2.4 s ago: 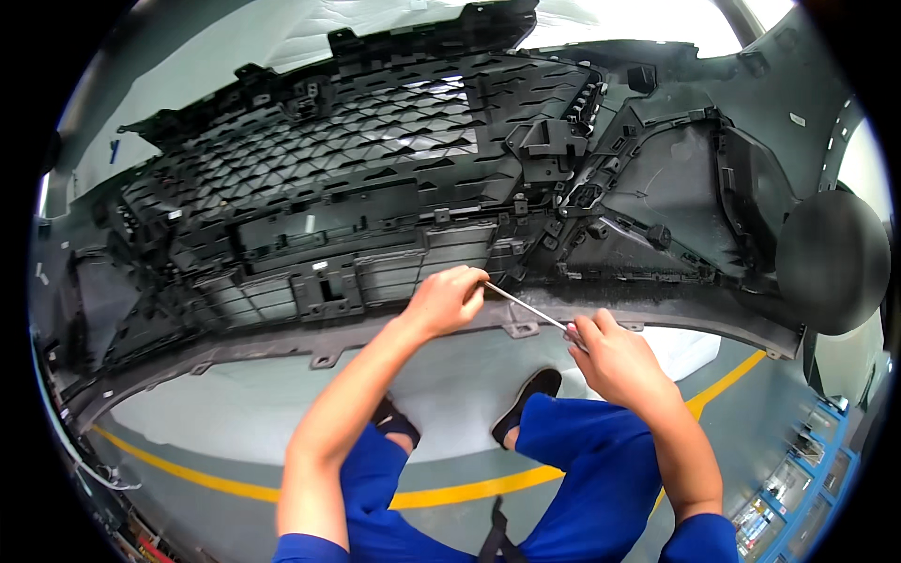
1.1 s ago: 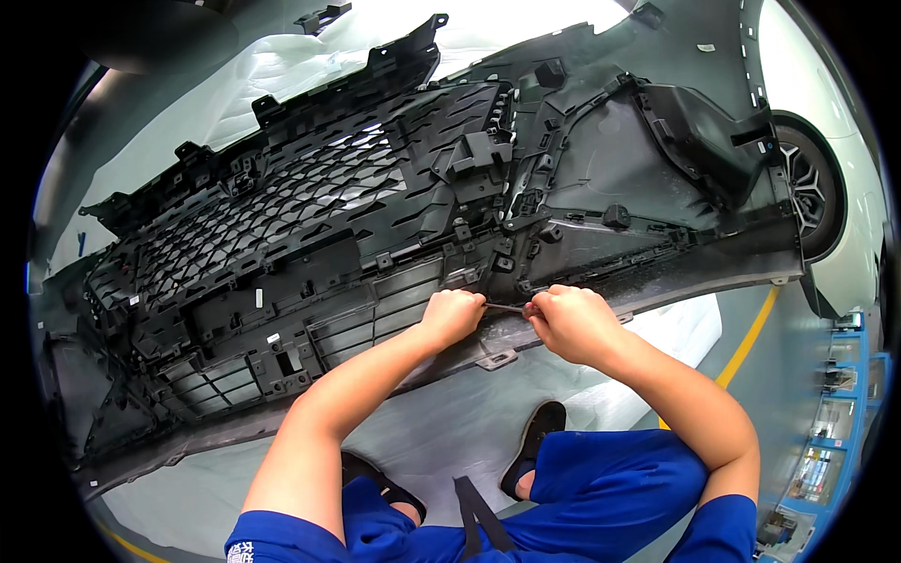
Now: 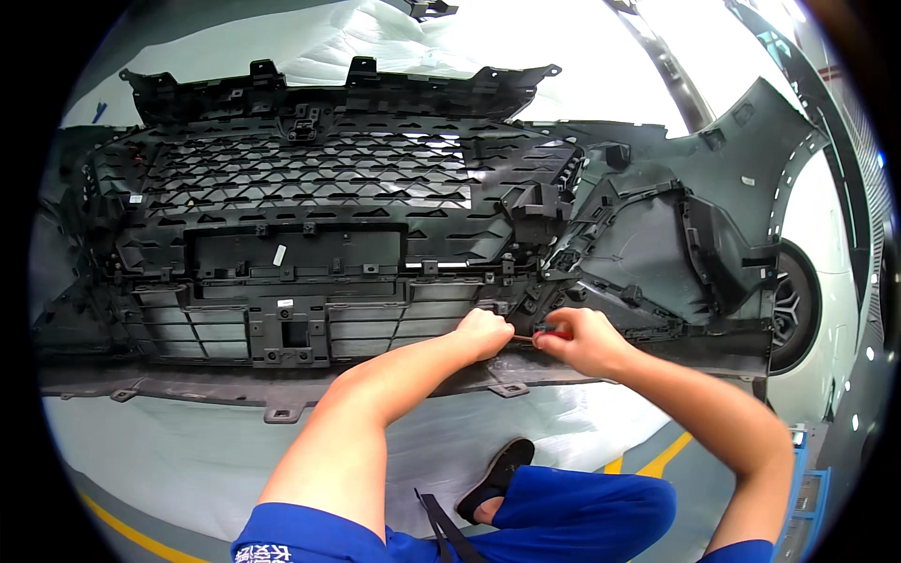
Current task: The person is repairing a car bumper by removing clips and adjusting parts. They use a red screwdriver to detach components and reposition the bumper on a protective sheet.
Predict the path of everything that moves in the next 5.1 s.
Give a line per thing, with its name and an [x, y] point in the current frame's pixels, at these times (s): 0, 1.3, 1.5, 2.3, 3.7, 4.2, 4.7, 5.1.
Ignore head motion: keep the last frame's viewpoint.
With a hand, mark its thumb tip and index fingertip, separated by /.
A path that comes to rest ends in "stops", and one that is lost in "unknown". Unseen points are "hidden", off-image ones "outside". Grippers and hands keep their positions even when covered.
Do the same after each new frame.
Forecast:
red-handled screwdriver: [534, 339] [527, 344] [538, 345] [532, 344] [532, 352] [540, 340] [585, 318] [583, 315]
right hand: [544, 340]/[550, 330] [549, 365]/[548, 347] [561, 347]/[566, 339] [553, 362]/[560, 349] [550, 368]/[562, 354] [569, 347]/[565, 335] [601, 321]/[601, 312] [602, 319]/[601, 309]

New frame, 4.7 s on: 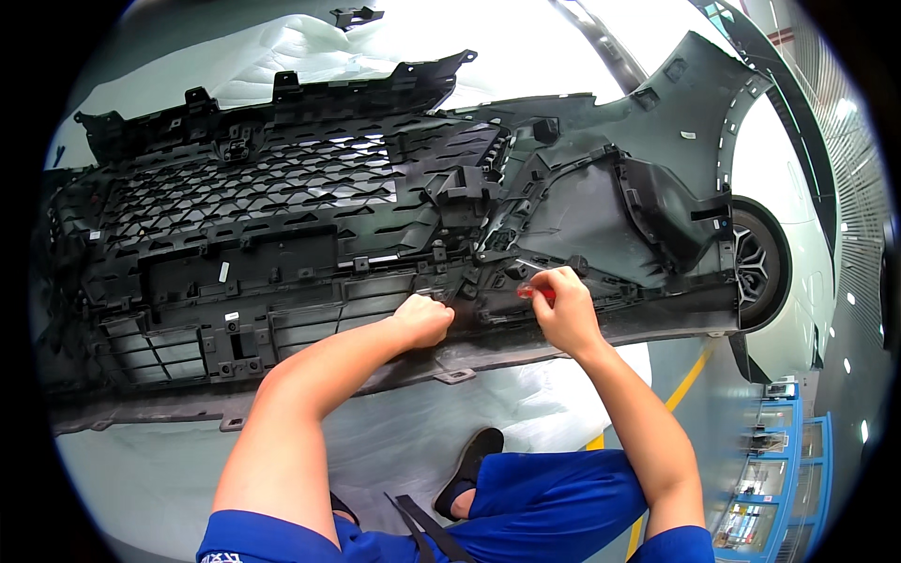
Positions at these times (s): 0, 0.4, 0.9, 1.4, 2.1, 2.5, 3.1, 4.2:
left hand: [440, 327]/[433, 325] [438, 328]/[434, 324] [442, 329]/[437, 323] [468, 325]/[466, 332] [475, 296]/[470, 292] [475, 294]/[474, 293] [479, 292]/[480, 289] unknown

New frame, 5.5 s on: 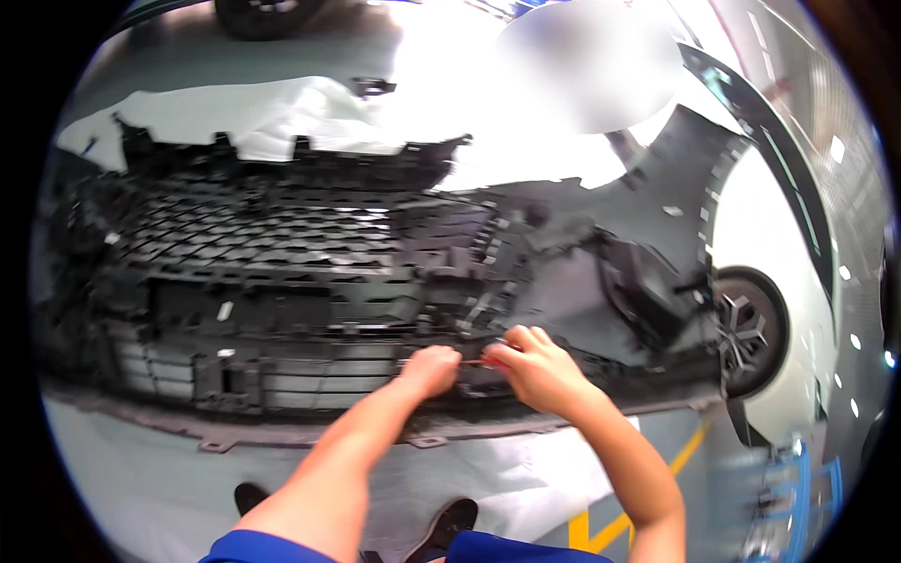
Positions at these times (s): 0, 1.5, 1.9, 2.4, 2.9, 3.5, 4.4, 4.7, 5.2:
red-handled screwdriver: [481, 362] [494, 362] [508, 350] [507, 350] [511, 352] [519, 358] [510, 350] [497, 351] [509, 352]
left hand: [453, 367]/[450, 366] [460, 373]/[455, 368] [464, 370]/[454, 364] [460, 368]/[453, 362] [456, 359]/[455, 354] [459, 349]/[463, 355] [470, 360]/[465, 360] stops
right hand: [502, 368]/[493, 357] [519, 358]/[511, 355] [540, 349]/[531, 344] [536, 350]/[528, 344] [542, 352]/[535, 346] [546, 360]/[544, 354] [516, 351]/[527, 343] [510, 356]/[506, 340] [522, 357]/[514, 334]

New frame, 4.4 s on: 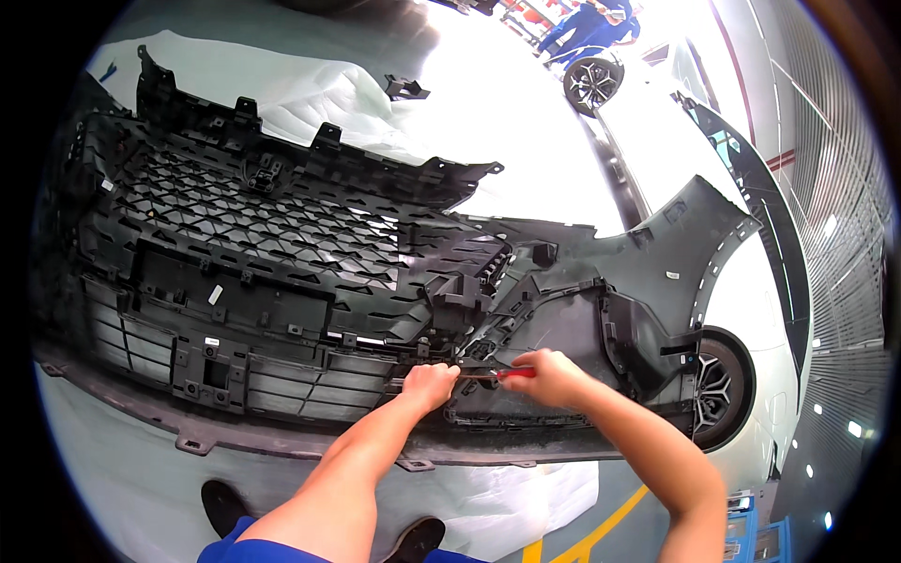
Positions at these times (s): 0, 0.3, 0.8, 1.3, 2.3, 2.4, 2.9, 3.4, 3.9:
right hand: [510, 380]/[520, 374] [505, 386]/[503, 370] [517, 387]/[511, 365] [511, 384]/[515, 370] [507, 383]/[504, 366] [507, 382]/[503, 366] [526, 379]/[528, 374] [516, 380]/[513, 372] [512, 377]/[510, 362]

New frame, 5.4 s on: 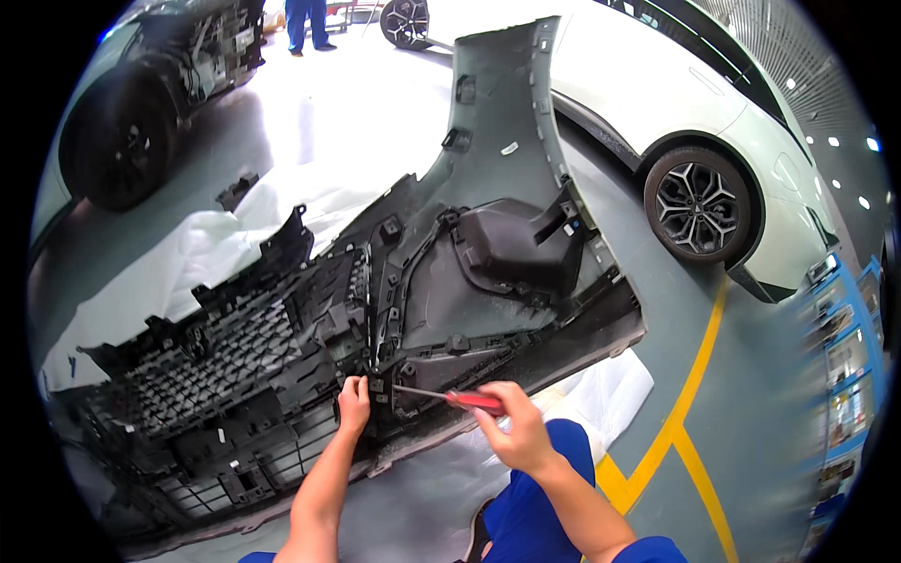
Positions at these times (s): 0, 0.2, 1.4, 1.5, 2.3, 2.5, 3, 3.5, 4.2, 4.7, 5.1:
red-handled screwdriver: [448, 397] [552, 398] [577, 319] [578, 319] [584, 318] [584, 314] [582, 307] [579, 309] [584, 310] [583, 311] [576, 309]
left hand: [364, 378]/[361, 382] [350, 380]/[354, 386] [536, 341]/[531, 335] [536, 340]/[532, 335] [542, 340]/[536, 334] [541, 349]/[533, 341] [535, 358]/[533, 359] stops
right hand: [481, 409]/[480, 392] [574, 401]/[587, 381] [611, 308]/[610, 288] [612, 308]/[611, 289] [600, 309]/[601, 313] [612, 307]/[596, 306] [603, 301]/[587, 300] [608, 305]/[590, 298] [597, 305]/[593, 287] [582, 288]/[591, 282] [590, 278]/[597, 283]

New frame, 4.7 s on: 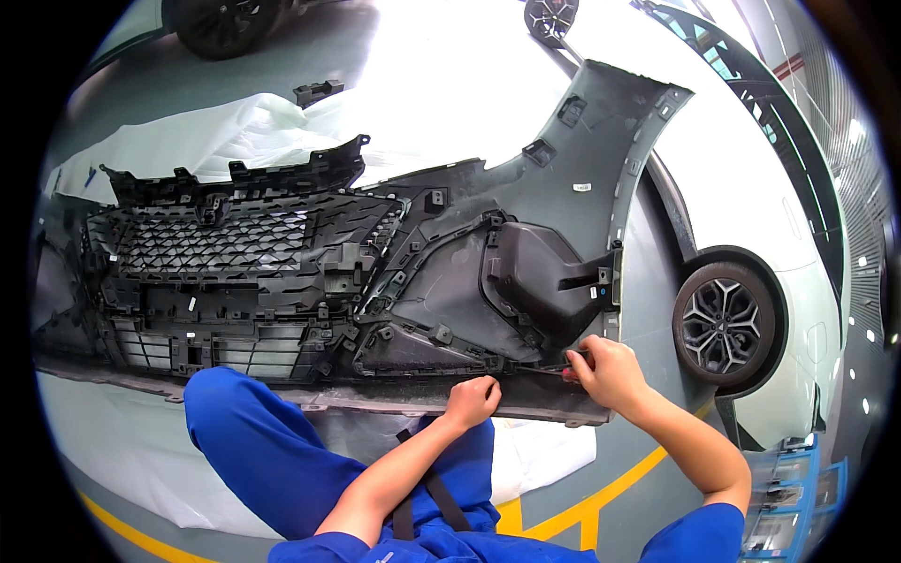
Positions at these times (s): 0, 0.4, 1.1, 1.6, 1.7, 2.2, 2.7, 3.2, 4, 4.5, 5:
red-handled screwdriver: [563, 372] [558, 367] [555, 374] [561, 375] [567, 375] [561, 374] [564, 371] [555, 374] [498, 347] [501, 345] [492, 337]
left hand: [496, 384]/[494, 385] [497, 384]/[495, 385] [474, 364]/[484, 360] [501, 371]/[503, 365] [515, 373]/[509, 364] [519, 370]/[512, 370] [519, 371]/[513, 370] [520, 370]/[515, 368] [443, 336]/[442, 329] [452, 335]/[451, 331] [451, 335]/[449, 330]
right hand: [574, 352]/[584, 350] [586, 347]/[590, 354] [571, 381]/[576, 370] [588, 384]/[586, 375] [592, 386]/[589, 375] [581, 388]/[581, 376] [578, 387]/[577, 367] [582, 388]/[572, 382] [526, 350]/[525, 345] [525, 347]/[524, 344] [493, 338]/[499, 343]

